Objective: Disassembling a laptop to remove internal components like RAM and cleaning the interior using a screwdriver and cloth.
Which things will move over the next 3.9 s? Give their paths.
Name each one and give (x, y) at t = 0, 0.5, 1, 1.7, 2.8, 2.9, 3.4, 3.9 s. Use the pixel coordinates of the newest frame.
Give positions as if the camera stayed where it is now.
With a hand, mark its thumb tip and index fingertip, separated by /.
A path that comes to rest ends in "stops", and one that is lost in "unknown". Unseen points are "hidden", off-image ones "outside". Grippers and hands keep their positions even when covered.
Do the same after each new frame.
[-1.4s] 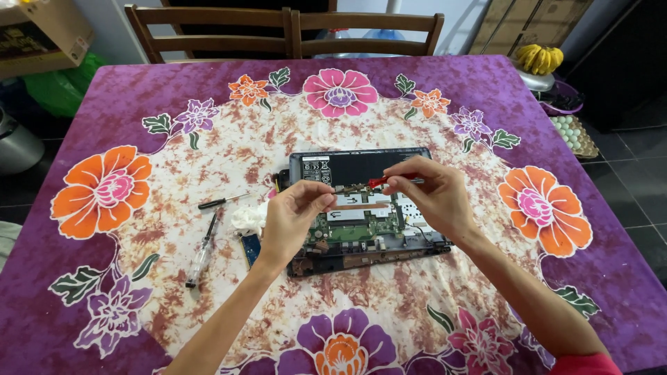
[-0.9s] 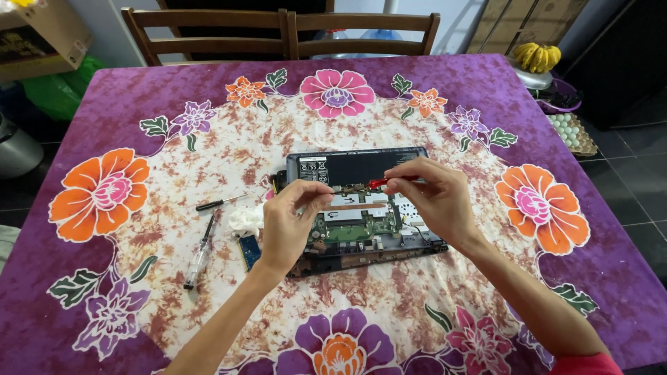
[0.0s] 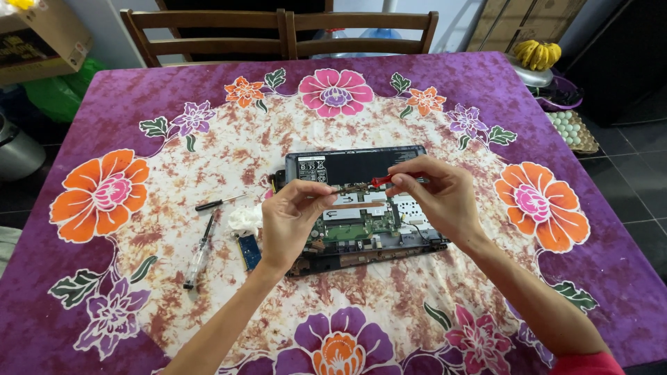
red-handled screwdriver: (380, 181) (377, 182) (365, 174) (322, 190) (316, 184) (315, 185) (309, 184) (308, 185)
left hand: (334, 199)/(331, 193) (331, 197)/(326, 193) (320, 196)/(313, 182) (289, 211)/(309, 200) (298, 203)/(301, 190) (314, 205)/(301, 185) (310, 192)/(298, 163) (314, 196)/(302, 161)
right hand: (392, 178)/(386, 171) (389, 177)/(383, 171) (365, 180)/(365, 165) (317, 198)/(313, 192) (299, 191)/(315, 188) (299, 191)/(320, 190) (305, 192)/(303, 181) (300, 185)/(316, 180)

